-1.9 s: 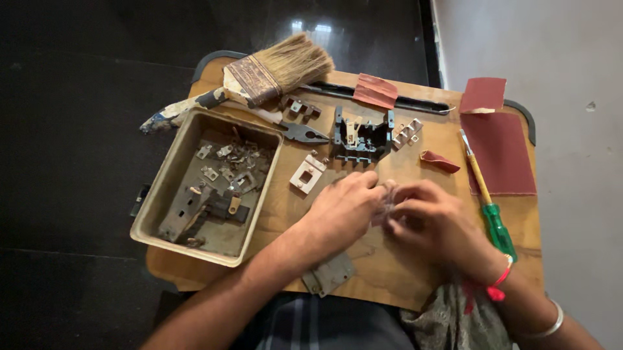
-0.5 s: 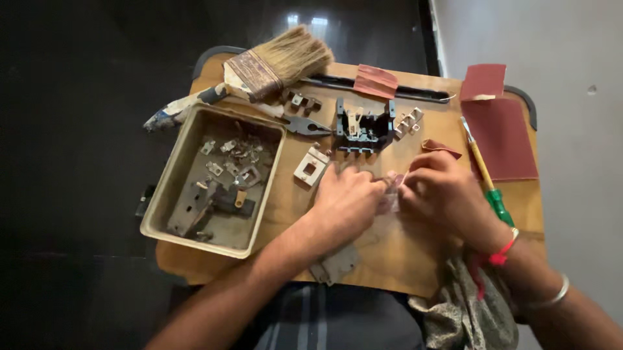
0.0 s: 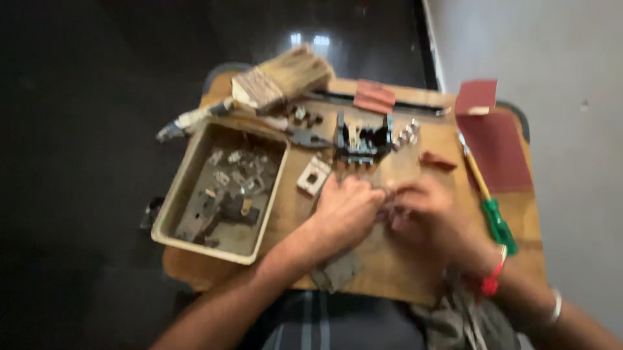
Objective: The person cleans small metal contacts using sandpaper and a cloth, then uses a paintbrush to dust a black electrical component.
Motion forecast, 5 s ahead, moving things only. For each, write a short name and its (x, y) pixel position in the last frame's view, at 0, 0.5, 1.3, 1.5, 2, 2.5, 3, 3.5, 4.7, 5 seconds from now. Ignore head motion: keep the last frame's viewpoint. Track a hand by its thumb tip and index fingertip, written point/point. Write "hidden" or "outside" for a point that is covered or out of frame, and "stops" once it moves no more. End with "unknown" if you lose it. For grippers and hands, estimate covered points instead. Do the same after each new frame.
small metal contact strip: hidden hidden hidden hidden (416, 180) hidden hidden hidden hidden (431, 199)
small worn sandpaper piece: (386, 206) (388, 207) (388, 200) hidden hidden hidden hidden (392, 204) (400, 197) (405, 200)
left hand: (379, 215)/(379, 203) (369, 218)/(379, 203) (369, 216)/(383, 198) (371, 215)/(382, 200) (371, 212)/(390, 187) (373, 211)/(388, 188) (378, 210)/(391, 187) (381, 211)/(391, 190) (381, 209)/(390, 192) (375, 210)/(392, 187)
right hand: (395, 214)/(397, 203) (406, 210)/(404, 198) (402, 210)/(401, 200) (401, 213)/(402, 201) (401, 211)/(399, 199) (399, 211)/(397, 201) (401, 212)/(401, 201) (406, 215)/(407, 204) (407, 213)/(407, 200) (434, 209)/(439, 204)

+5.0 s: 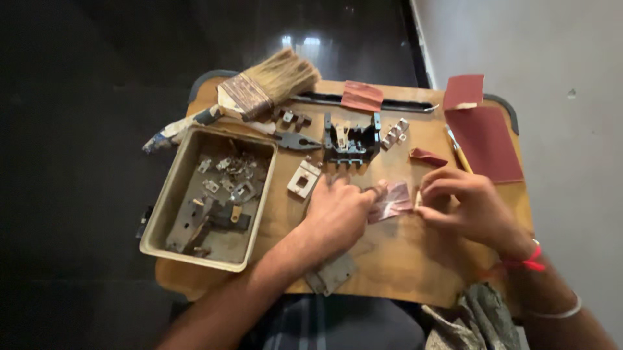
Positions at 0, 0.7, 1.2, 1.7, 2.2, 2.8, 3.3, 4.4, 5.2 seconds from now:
small metal contact strip: (418, 199) (432, 188) (429, 200) (418, 204) (406, 215) (405, 215) (390, 215) (384, 214) (387, 207)
small worn sandpaper piece: (391, 201) (389, 204) (389, 204) (389, 204) (389, 204) (389, 204) (378, 207) (371, 215) (371, 218)
left hand: (362, 212)/(379, 189) (420, 200)/(420, 184) (414, 213)/(412, 198) (406, 215)/(407, 218) (399, 222)/(396, 229) (391, 236)/(398, 226) (366, 223)/(370, 210) (377, 243)/(374, 210) (373, 231)/(371, 218)
right hand: (421, 209)/(426, 203) (457, 175)/(446, 185) (456, 188)/(445, 197) (447, 191)/(438, 185) (415, 213)/(413, 204) (412, 232)/(410, 211) (398, 229)/(396, 215) (389, 220)/(395, 212) (387, 225)/(393, 214)

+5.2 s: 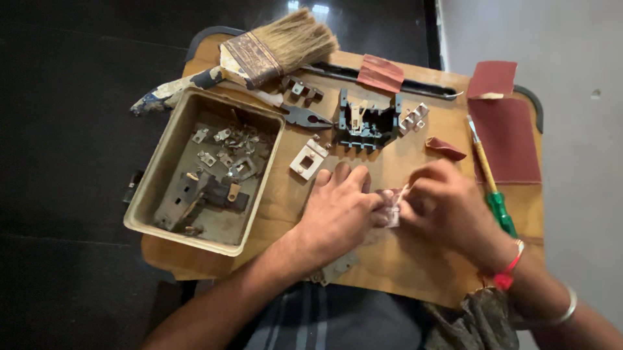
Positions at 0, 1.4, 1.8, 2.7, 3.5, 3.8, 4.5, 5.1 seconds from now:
small metal contact strip: (401, 196) (402, 197) (410, 184) hidden (410, 192) (417, 207) (442, 203) (428, 188)
small worn sandpaper piece: (390, 208) (392, 210) (394, 206) (388, 215) (402, 199) (409, 205) (426, 203) (433, 208)
left hand: (384, 221)/(383, 206) (374, 235)/(377, 210) (375, 231)/(374, 207) (374, 226)/(386, 195) (383, 218)/(376, 207) (389, 222)/(392, 199) (421, 219)/(409, 202) (419, 204)/(417, 200)
right hand: (399, 215)/(407, 205) (394, 219)/(400, 206) (397, 207)/(405, 202) (397, 219)/(400, 209) (402, 218)/(407, 198) (420, 221)/(423, 207) (457, 191)/(442, 195) (462, 197)/(483, 174)

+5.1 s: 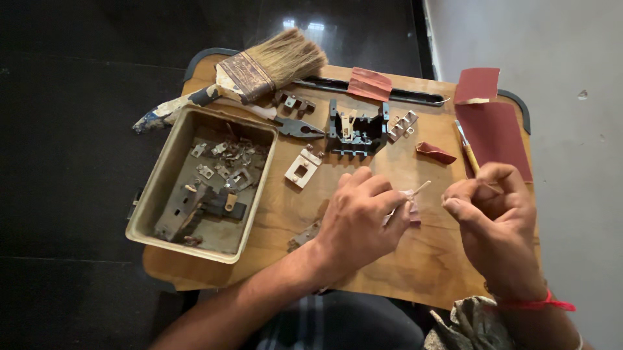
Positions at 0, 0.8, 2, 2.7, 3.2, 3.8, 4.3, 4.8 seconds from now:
grey patterned cloth: (469, 327) (469, 327) (447, 298) (454, 292) (450, 290) stops
left hand: (408, 207)/(406, 203) (404, 206)/(399, 208) (423, 236)/(418, 232) (446, 236)/(444, 225) (444, 222)/(440, 217) (443, 232)/(442, 228) (441, 226)/(434, 218) (426, 212)/(427, 216)
right hand: (450, 198)/(470, 176) (470, 253)/(473, 204) (432, 236)/(443, 235) (457, 220)/(448, 236) (445, 228)/(442, 198) (455, 246)/(459, 218) (454, 227)/(451, 209) (456, 240)/(462, 219)

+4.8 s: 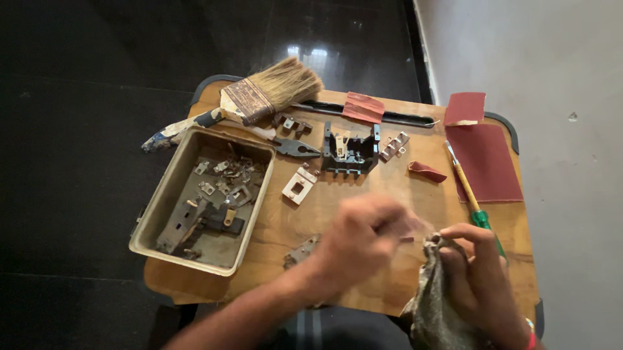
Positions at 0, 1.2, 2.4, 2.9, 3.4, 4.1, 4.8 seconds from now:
small worn sandpaper piece: (405, 233) (403, 219) (380, 94) (408, 102) (413, 138) (415, 168) (406, 123)
grey patterned cloth: (436, 303) (452, 315) (450, 282) stops
left hand: (412, 223)/(414, 227) (384, 232)/(374, 228) (391, 119)/(388, 120) (401, 136)/(394, 134) (391, 149)/(386, 153) (396, 174)/(389, 169) (403, 244)/(384, 236)
right hand: (445, 251)/(450, 231) (436, 261)/(432, 246) (424, 116)/(438, 19) (428, 95)/(431, 43) (435, 133)/(431, 126) (427, 173)/(432, 133) (421, 120)/(423, 104)

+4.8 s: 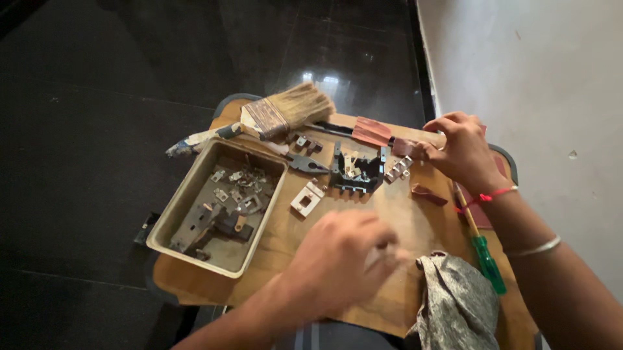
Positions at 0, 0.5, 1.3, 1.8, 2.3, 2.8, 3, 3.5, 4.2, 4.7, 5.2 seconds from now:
small metal contact strip: hidden hidden (395, 171) (387, 227) stops
black electrical component housing: (357, 169) (356, 173) (367, 170) (365, 166) (366, 168) (382, 170) (387, 173) (382, 180) (333, 147) (281, 144) (271, 146)
wide paintbrush: (261, 120) (261, 120) (261, 120) (261, 120) (261, 120) (261, 120) (261, 120) (261, 120) (261, 120) (231, 146) (291, 63)
small metal contact strip: hidden hidden hidden hidden hidden (349, 215) (347, 237) stops
small metal contact strip: hidden hidden hidden hidden hidden (371, 165) (365, 186) (351, 239) stops
small metal contact strip: hidden hidden hidden hidden hidden (376, 170) (369, 178) (352, 199) stops
left hand: (406, 258)/(389, 250) (345, 193)/(343, 138) (347, 192)/(351, 151) (339, 185)/(353, 143) (343, 183)/(354, 140) (355, 185)/(368, 144) (351, 188)/(364, 154) (347, 188)/(363, 148) (333, 177)/(319, 120) (280, 162)/(263, 121) (269, 168)/(257, 129)
right hand: (425, 146)/(427, 131) (381, 157)/(378, 146) (406, 177)/(412, 174) (399, 217)/(396, 199) (364, 189)/(359, 160) (411, 161)/(384, 164) (399, 184)/(395, 161) (386, 209)/(390, 182) (380, 105)/(340, 124) (302, 147)/(267, 114) (332, 70)/(317, 67)

